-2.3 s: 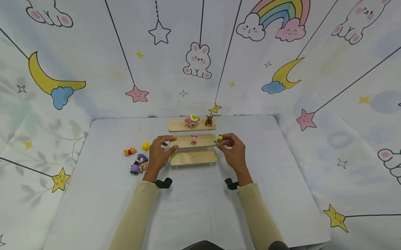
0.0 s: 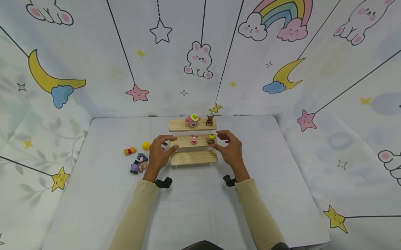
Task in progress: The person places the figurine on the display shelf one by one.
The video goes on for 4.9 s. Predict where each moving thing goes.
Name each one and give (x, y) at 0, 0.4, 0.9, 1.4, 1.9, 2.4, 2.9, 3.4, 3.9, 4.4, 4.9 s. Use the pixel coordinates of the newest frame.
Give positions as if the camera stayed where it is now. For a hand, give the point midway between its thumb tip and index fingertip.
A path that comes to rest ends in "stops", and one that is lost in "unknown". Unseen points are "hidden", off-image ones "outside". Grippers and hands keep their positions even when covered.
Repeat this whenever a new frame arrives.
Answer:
left hand: (177, 142) (177, 142) (178, 142) (178, 142) (178, 142) (176, 142) (164, 140) (143, 140) (130, 144) (128, 149) (130, 151)
right hand: (215, 139) (231, 143) (249, 147) (244, 147) (222, 143) (214, 141) stops

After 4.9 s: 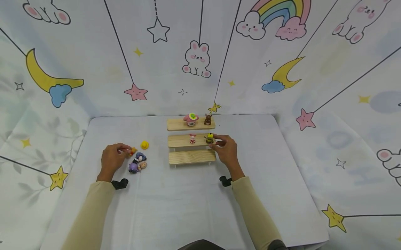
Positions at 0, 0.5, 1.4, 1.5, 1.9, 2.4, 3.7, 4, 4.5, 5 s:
Winnie the Pooh figurine: (131, 151) (132, 152) (135, 136) (139, 135) (152, 129) (164, 124) (175, 122) stops
left hand: (129, 150) (132, 154) (137, 136) (140, 134) (154, 128) (166, 122) (176, 121) (170, 120) (152, 125) (145, 140)

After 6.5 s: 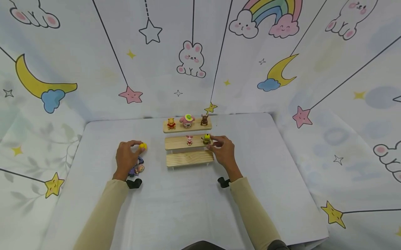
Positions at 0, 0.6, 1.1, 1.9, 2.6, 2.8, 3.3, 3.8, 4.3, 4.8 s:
round yellow figurine: (143, 147) (149, 141) (159, 141) (173, 142) (177, 142) stops
left hand: (142, 146) (149, 141) (160, 140) (175, 141) (179, 141) (179, 141) (170, 143) (155, 143) (143, 144) (141, 153)

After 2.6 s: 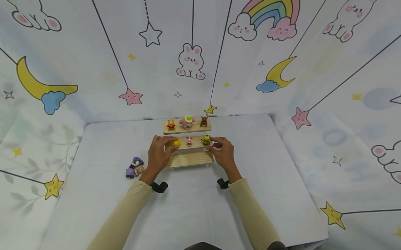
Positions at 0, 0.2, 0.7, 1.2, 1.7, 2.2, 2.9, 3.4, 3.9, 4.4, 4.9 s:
blue-gray donkey figurine: (137, 161) (137, 161) (137, 161) (137, 161) (137, 161) (137, 161) (136, 160) (136, 160) (138, 155) (144, 150) (150, 149)
left hand: (178, 143) (178, 143) (170, 144) (155, 145) (142, 146) (141, 155) (141, 161) (140, 159) (141, 155) (147, 150) (153, 150)

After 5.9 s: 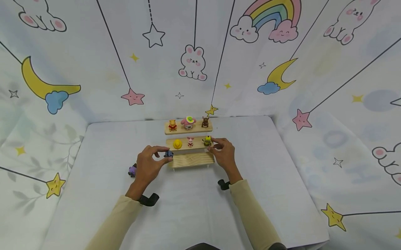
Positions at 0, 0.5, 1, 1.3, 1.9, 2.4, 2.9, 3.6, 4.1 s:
blue-gray donkey figurine: (169, 154) (178, 156) (188, 157) (195, 157) (203, 157) (207, 157) stops
left hand: (171, 154) (180, 156) (191, 157) (198, 157) (206, 157) (210, 156) (211, 157) (211, 157) (203, 158)

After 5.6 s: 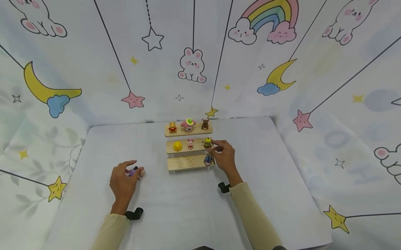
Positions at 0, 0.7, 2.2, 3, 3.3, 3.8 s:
purple and black figurine: (132, 172) (134, 172) (127, 168) (132, 163) (134, 161) (137, 159)
left hand: (139, 165) (134, 168) (126, 166) (132, 162) (135, 161) (139, 157)

